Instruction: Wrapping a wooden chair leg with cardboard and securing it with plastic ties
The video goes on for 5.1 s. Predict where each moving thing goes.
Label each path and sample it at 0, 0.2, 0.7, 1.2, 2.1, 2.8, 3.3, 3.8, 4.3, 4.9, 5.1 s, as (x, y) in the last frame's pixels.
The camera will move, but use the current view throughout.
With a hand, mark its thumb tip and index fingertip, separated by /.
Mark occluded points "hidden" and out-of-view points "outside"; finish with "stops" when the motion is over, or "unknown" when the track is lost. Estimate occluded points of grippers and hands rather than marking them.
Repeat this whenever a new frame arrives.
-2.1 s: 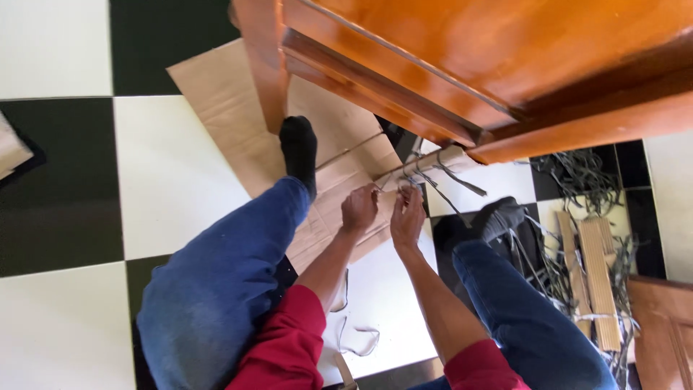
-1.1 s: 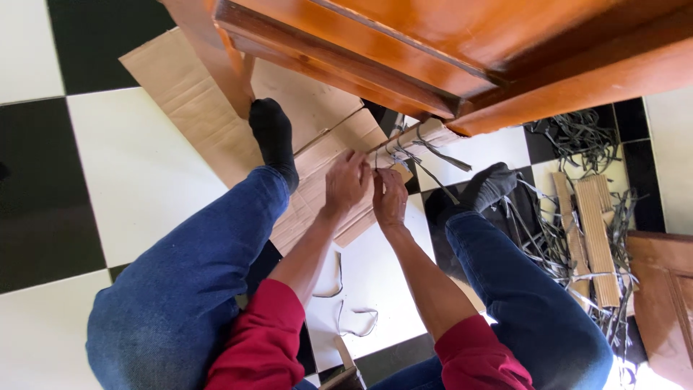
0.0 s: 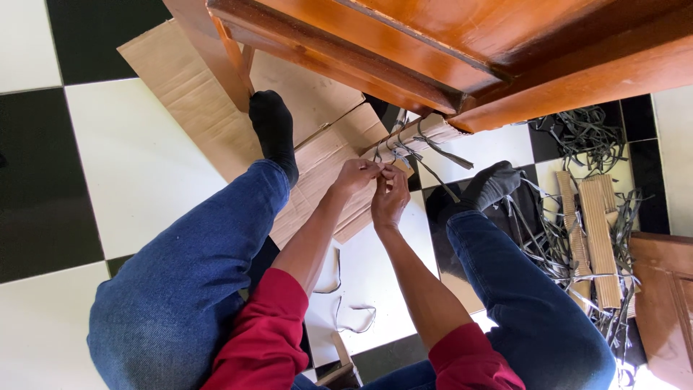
left hand: (380, 169)/(379, 172) (370, 165)/(367, 166) (351, 141)/(355, 145) (352, 147)/(357, 151) (377, 159)/(374, 160) (379, 160)/(377, 159) (379, 162)/(377, 158) stops
right hand: (380, 170)/(382, 173) (386, 172)/(387, 173) (401, 171)/(401, 174) (391, 166)/(390, 166) (392, 163)/(387, 163) (382, 170)/(387, 169) (387, 168)/(384, 165) (387, 161)/(386, 161) (379, 166)/(380, 161) (384, 164)/(383, 166) (387, 160)/(384, 168)

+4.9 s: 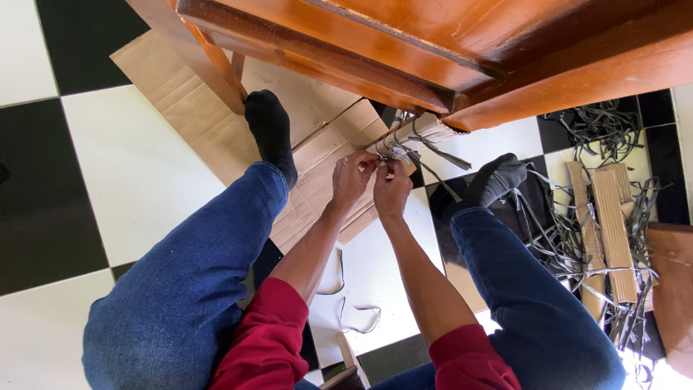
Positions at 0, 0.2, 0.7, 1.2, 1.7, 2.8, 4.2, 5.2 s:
short grey plastic tie: (341, 282) (341, 282) (341, 282) (341, 282) (344, 270) (403, 336) (402, 143) (392, 157)
left hand: (375, 164)/(379, 159) (377, 166)/(379, 162) (369, 157)/(369, 156) (357, 232)/(351, 228) (354, 264)/(340, 249) (369, 308)/(365, 281) (335, 136)/(335, 131) (331, 164)/(332, 164)
right hand: (384, 163)/(383, 166) (387, 159)/(384, 168) (400, 164)/(392, 167) (378, 230)/(376, 231) (378, 242)/(376, 242) (365, 251)/(358, 245) (368, 143)/(366, 146) (352, 176)/(351, 162)

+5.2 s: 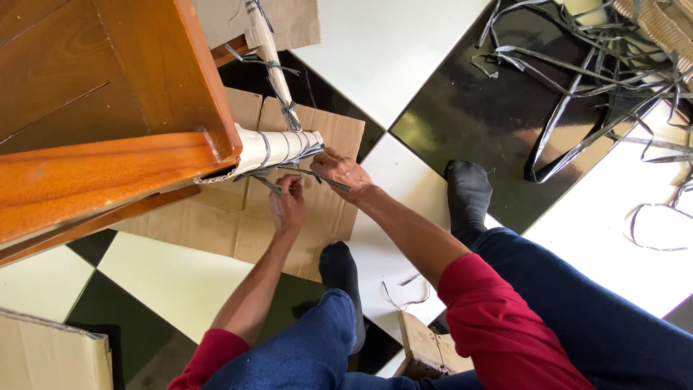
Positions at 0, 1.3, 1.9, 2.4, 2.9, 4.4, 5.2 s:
short grey plastic tie: (301, 170) (311, 168) (318, 166) (315, 149) (316, 152) (312, 154) (318, 155)
left hand: (300, 181)/(301, 181) (316, 171)/(312, 174) (313, 163)/(312, 165) (299, 157)/(293, 158) (303, 160)/(301, 159) (311, 154)/(307, 161) (320, 153)/(311, 156)
right hand: (327, 176)/(313, 167) (322, 172)/(323, 169) (325, 163)/(325, 164) (334, 138)/(332, 142) (334, 139)/(327, 146) (328, 142)/(327, 143) (329, 160)/(334, 145)

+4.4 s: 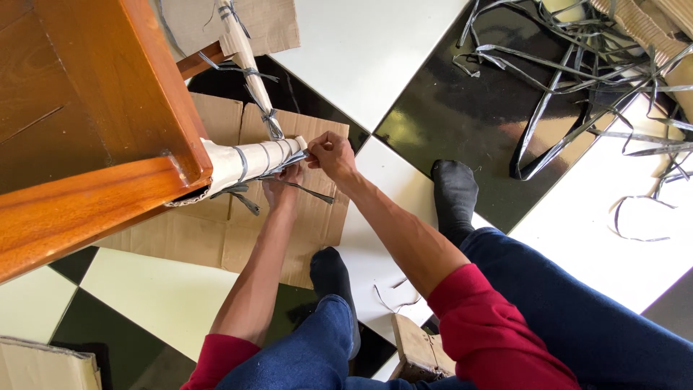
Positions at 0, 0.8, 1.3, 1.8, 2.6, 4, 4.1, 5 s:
right hand: (313, 147)/(312, 147) (315, 165)/(319, 150) (311, 160)/(313, 159) (309, 161)/(312, 160) (310, 161)/(316, 160) (304, 165)/(304, 164) stops

